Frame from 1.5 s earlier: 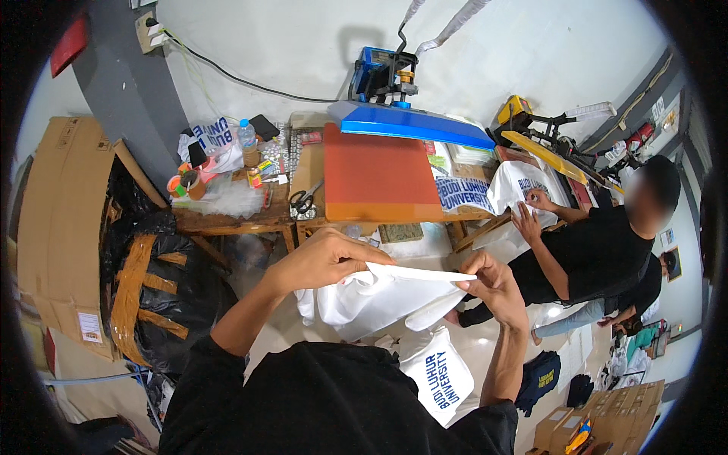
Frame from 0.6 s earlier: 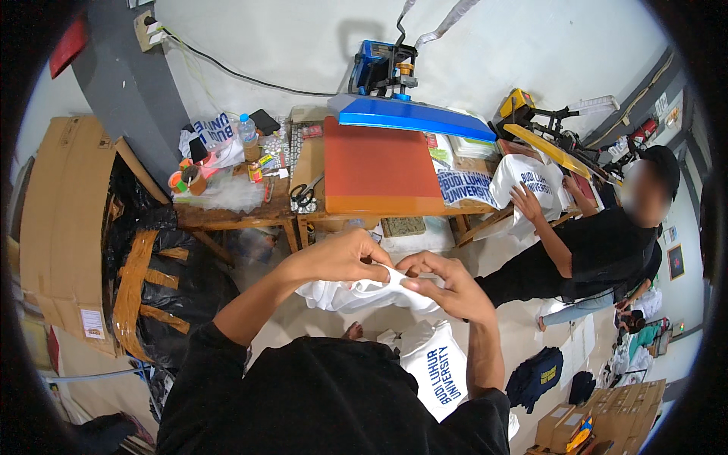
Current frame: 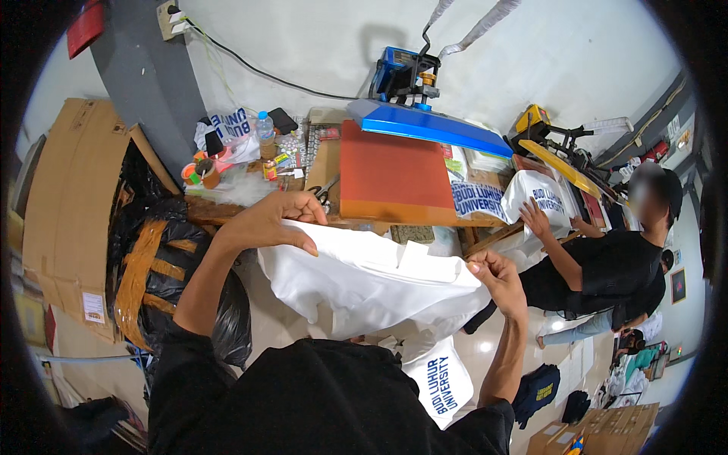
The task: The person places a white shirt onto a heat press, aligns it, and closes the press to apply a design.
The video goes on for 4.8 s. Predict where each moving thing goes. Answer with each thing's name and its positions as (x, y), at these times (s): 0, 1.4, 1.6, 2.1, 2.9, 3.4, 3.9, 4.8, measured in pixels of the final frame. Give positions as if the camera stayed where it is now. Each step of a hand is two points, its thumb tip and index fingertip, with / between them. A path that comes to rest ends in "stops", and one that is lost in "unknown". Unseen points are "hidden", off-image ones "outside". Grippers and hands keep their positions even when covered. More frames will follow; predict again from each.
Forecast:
white T-shirt: (370, 287) (357, 264) (364, 261) (384, 267) (386, 191) (381, 191) (391, 199) (384, 192)
left hand: (323, 244)/(324, 227) (322, 201)/(303, 216) (301, 211)/(281, 215) (321, 244)/(316, 246) (349, 134)/(337, 133) (347, 130)/(336, 129) (384, 142)/(371, 127) (313, 201)/(311, 213)
right hand: (469, 265)/(468, 271) (460, 260)/(464, 277) (483, 247)/(480, 264) (460, 261)/(472, 265) (443, 148)/(450, 152) (435, 144)/(442, 141) (407, 145)/(412, 129) (463, 212)/(461, 220)

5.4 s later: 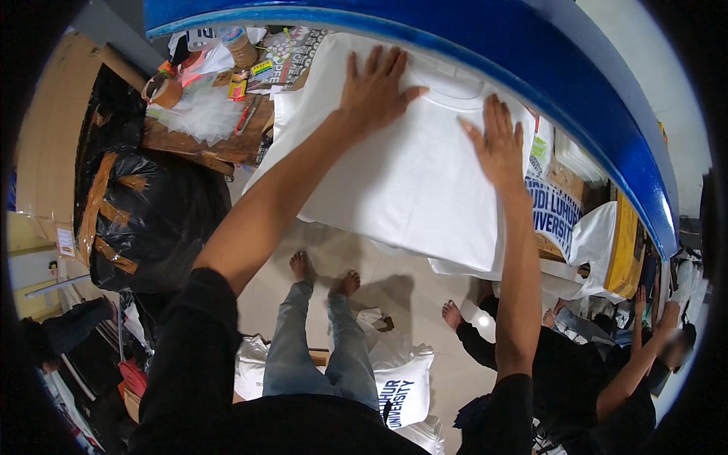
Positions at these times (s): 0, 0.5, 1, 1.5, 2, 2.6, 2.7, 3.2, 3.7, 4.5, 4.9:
white T-shirt: (404, 171) (402, 170) (406, 170) (407, 166) (404, 168) (406, 167) (410, 167) (411, 168) (400, 161) (412, 170) (438, 173)
left hand: (415, 88)/(404, 55) (409, 60)/(399, 37) (410, 61)/(397, 36) unknown
right hand: (470, 129)/(492, 101) (454, 81)/(447, 61) (446, 77)/(438, 62) (457, 77)/(453, 64) (446, 80)/(451, 62) (464, 97)/(478, 73) (461, 106)/(470, 79) (472, 106)/(491, 79) (527, 141)/(540, 131) (520, 242)/(514, 243) (532, 166)/(539, 172)

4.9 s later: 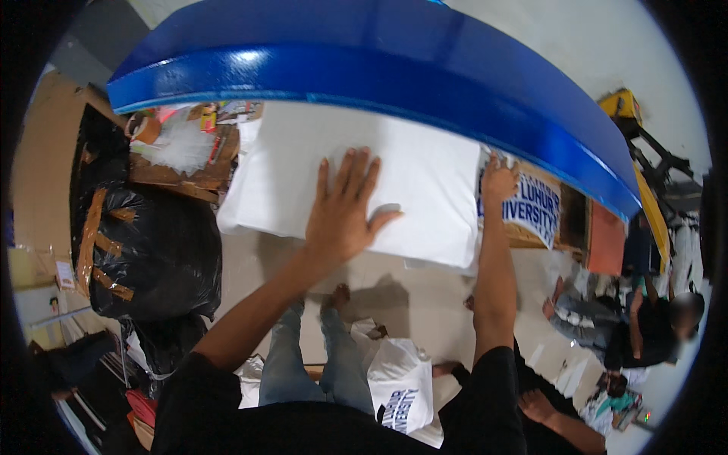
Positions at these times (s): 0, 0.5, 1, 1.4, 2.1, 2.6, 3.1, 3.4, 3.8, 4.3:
white T-shirt: (370, 176) (349, 186) (334, 184) (347, 180) stops
ORDIK 2026 transfer film: hidden hidden (458, 151) (427, 170) stops
left hand: (392, 212)/(374, 159) (393, 214)/(371, 169) (390, 209)/(373, 162) (393, 222)/(386, 177) (426, 202)/(417, 166) (430, 206)/(416, 169) stops
right hand: (491, 155)/(501, 159) (489, 139)/(498, 141) (496, 154)/(499, 149) (439, 199)/(457, 170) (458, 175)/(458, 157) (431, 93)/(396, 109) (439, 92)/(394, 108) (457, 122)/(439, 123) (437, 208)/(454, 183) (436, 207)/(454, 183)

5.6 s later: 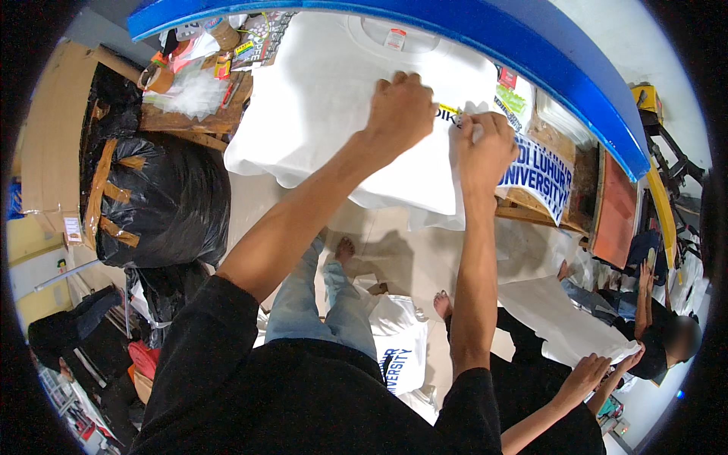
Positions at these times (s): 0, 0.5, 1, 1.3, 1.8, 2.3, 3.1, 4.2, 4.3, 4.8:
white T-shirt: (364, 114) (367, 122) (357, 164) (344, 197) (342, 198) (368, 130) stops
left hand: (421, 106)/(416, 102) (273, 180)/(257, 161) (258, 260)/(257, 256) (225, 288)/(222, 294) (230, 289)/(220, 289) (285, 235)/(266, 202) (420, 157)/(416, 122) (427, 140)/(423, 121) (427, 121)/(422, 109) (226, 249)/(220, 237)
right hand: (478, 123)/(480, 124) (423, 222)/(437, 211) (413, 309)/(413, 304) (429, 340)/(430, 337) (435, 333)/(435, 334) (436, 286)/(455, 271) (434, 159)/(457, 135) (451, 139)/(458, 131) (459, 128)/(464, 124) (561, 257)/(564, 242)

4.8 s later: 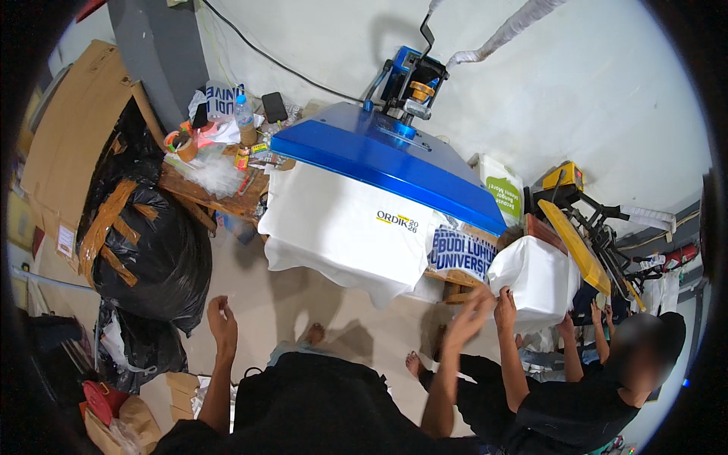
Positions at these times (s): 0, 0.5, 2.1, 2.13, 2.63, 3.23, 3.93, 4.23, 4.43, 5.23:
blue heat press lid with lever handle: (392, 159) (399, 169) (363, 200) (363, 200) (363, 200) (363, 200) (361, 203) (364, 207) (356, 205) (351, 191)
left hand: (234, 304)/(231, 293) (327, 296)/(329, 271) (342, 309)/(330, 271) (332, 321)/(316, 283) (235, 370)/(238, 356) (196, 337)/(209, 359) (430, 178)/(418, 170) (446, 181)/(414, 183) (437, 174)/(407, 184) (252, 191)/(262, 177)
right hand: (480, 296)/(482, 288) outside (329, 301)/(356, 282) (323, 313)/(355, 295) (221, 362)/(246, 338) (194, 349)/(215, 322) (325, 279)/(340, 258) (327, 281)/(336, 271) (322, 273)/(331, 253) (326, 263)/(371, 240)

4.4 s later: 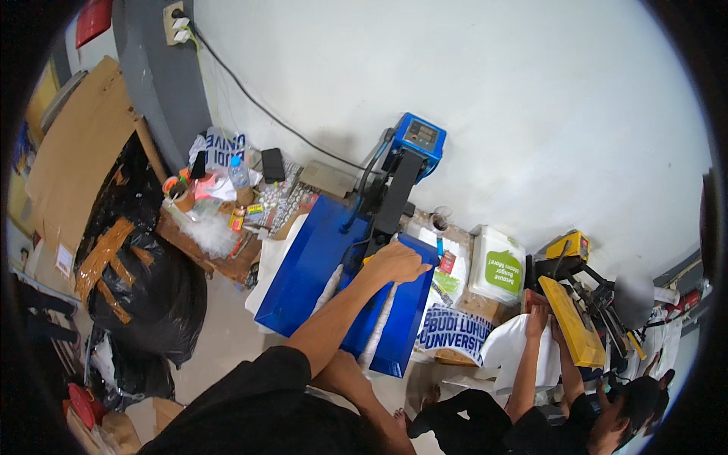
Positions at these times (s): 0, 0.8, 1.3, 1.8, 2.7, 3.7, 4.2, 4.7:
blue heat press lid with lever handle: (347, 287) (338, 286) (385, 272) (379, 264) stops
left hand: (431, 269)/(398, 277) (231, 299)/(241, 285) (198, 392)/(200, 389) (215, 379)/(217, 375) (268, 388)/(266, 383) (210, 338)/(213, 336) (216, 339)/(219, 338) (218, 309)/(220, 307)
right hand: (303, 361)/(314, 343) (298, 377)/(344, 359) outside/(551, 3) (489, 368)/(482, 357) (343, 321)/(372, 300) (351, 306)/(380, 299) (368, 311)/(393, 304) (352, 311)/(379, 305)

